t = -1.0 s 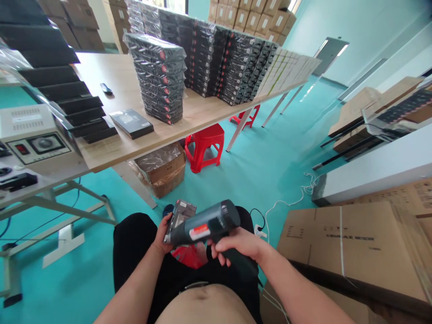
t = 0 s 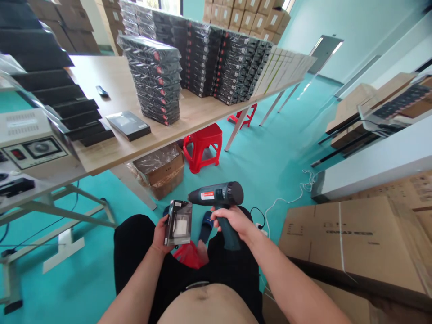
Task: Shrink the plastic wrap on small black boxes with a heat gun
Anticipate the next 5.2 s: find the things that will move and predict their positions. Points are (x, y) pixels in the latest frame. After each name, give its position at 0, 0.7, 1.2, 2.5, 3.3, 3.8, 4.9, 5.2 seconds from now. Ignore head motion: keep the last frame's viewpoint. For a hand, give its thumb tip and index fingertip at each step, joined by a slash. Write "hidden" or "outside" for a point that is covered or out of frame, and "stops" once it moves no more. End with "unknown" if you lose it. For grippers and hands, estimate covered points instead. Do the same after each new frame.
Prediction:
dark teal heat gun: (221, 200) (222, 233) (218, 227) (233, 224) (231, 235) (235, 244) (244, 223) (236, 225)
small black plastic-wrapped box: (180, 223) (176, 222) (169, 219) (175, 219) (172, 223) (175, 223) (183, 221) (184, 221)
left hand: (170, 216)/(180, 214) (168, 215)/(178, 213) (165, 213)/(173, 215) (169, 219)/(173, 213) (166, 223)/(167, 218) (170, 223)/(173, 218) (180, 225)/(178, 215) (180, 226)/(179, 214)
right hand: (214, 215)/(210, 213) (224, 247)/(219, 245) (217, 241)/(211, 238) (228, 236)/(222, 234) (230, 252)/(224, 249) (234, 259)/(226, 255) (240, 235)/(234, 233) (234, 238)/(228, 235)

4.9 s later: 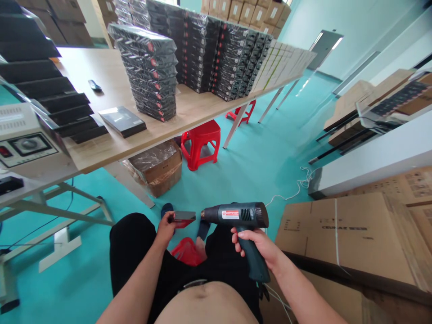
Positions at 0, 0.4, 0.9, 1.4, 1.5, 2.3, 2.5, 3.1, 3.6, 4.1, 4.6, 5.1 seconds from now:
dark teal heat gun: (243, 221) (235, 222) (234, 217) (230, 246) (234, 241) (247, 221) (245, 221) (231, 220) (216, 226) (232, 218) (227, 224) (231, 216)
small black plastic-wrapped box: (182, 219) (183, 219) (180, 225) (171, 224) (170, 223) (188, 219) (188, 220) (189, 221) (181, 223) (183, 221) (185, 220) (183, 222)
left hand: (179, 223)/(177, 214) (179, 224)/(178, 212) (175, 226)/(175, 217) (167, 218)/(173, 214) (164, 211)/(177, 210) (183, 225)/(185, 217) unknown
right hand: (240, 233)/(233, 231) (233, 236)/(228, 233) (229, 228)/(223, 227) (234, 267)/(226, 262) (235, 260)/(227, 256) (244, 232)/(237, 230) (242, 233)/(235, 231) (229, 235)/(223, 233) (219, 241)/(214, 239) (226, 232)/(222, 231) (228, 234)/(224, 232) (225, 229)/(220, 227)

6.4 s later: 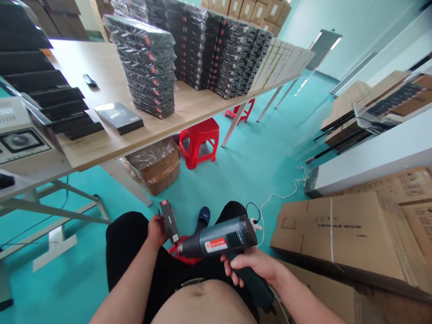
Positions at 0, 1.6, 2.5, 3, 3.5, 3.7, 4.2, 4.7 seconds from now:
dark teal heat gun: (228, 244) (223, 223) (215, 221) (224, 225) (231, 243) (226, 214) (205, 222) (216, 229)
right hand: (232, 264)/(222, 260) (220, 237)/(214, 235) (206, 238)/(202, 235) (222, 238)/(217, 236) (237, 260)/(226, 257) (223, 225)/(218, 224) (209, 238)/(202, 235) (218, 242)/(211, 240)

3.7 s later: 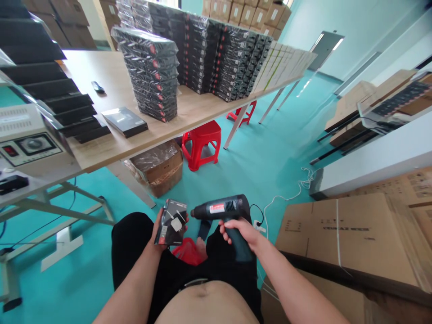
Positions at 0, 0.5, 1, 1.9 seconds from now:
dark teal heat gun: (228, 214) (207, 222) (218, 229) (212, 218)
small black plastic-wrapped box: (171, 223) (174, 221) (178, 223) (184, 228)
right hand: (226, 226)/(220, 225) (211, 238)/(205, 235) (221, 242)/(214, 241) (213, 232)/(208, 229)

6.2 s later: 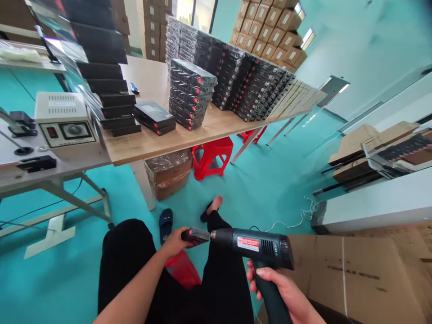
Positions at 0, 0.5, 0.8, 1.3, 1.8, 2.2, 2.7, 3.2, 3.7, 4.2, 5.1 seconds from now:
dark teal heat gun: (260, 252) (247, 253) (247, 252) (253, 249) (247, 247) (263, 261) (259, 260) (244, 264) (235, 254) (231, 235) (222, 246)
small black plastic-wrapped box: (196, 236) (194, 242) (193, 240) (195, 237) (194, 238) (183, 229) (181, 230) (186, 231) (186, 237) (184, 237) (181, 226)
left hand: (195, 244)/(194, 235) (192, 250)/(192, 242) (193, 249)/(192, 240) (195, 247)/(194, 237) (192, 246)/(193, 235) (180, 223)/(184, 222) (174, 219)/(186, 220) (189, 220)/(186, 220) (190, 222)/(189, 225) (185, 220)/(189, 226) (173, 216)/(184, 216)
right hand: (257, 269)/(249, 264) (244, 268)/(238, 265) (243, 266)/(236, 264) (251, 263)/(244, 262) (243, 261)/(235, 258) (262, 279)/(251, 274) (260, 281)/(246, 277) (246, 287)/(235, 280) (232, 272)/(226, 268) (231, 251)/(224, 248) (222, 261)/(215, 256)

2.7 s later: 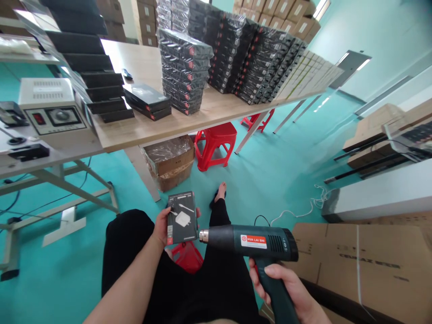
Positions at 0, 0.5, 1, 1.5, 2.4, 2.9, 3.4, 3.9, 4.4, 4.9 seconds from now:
dark teal heat gun: (264, 248) (248, 252) (238, 241) (234, 223) (223, 233) (254, 225) (246, 220) (230, 219) (233, 210) (237, 239)
small black plastic-wrapped box: (182, 218) (189, 219) (189, 226) (186, 225) (183, 214) (188, 219) (189, 224) (189, 224) (188, 220) (188, 218)
left hand: (174, 207)/(187, 209) (191, 209)/(189, 209) (192, 211)/(192, 214) (187, 209)/(191, 215) (174, 205)/(186, 205) (178, 207)/(190, 209) (185, 209)/(193, 216) (185, 209)/(194, 213) stops
right hand: (265, 269)/(251, 265) (250, 275)/(238, 268) (235, 259)/(228, 255) (233, 238)/(226, 236) (223, 249)/(216, 243) (250, 237)/(242, 233) (243, 230)/(235, 227) (227, 238)/(221, 233) (229, 223)/(223, 219) (241, 253)/(234, 249)

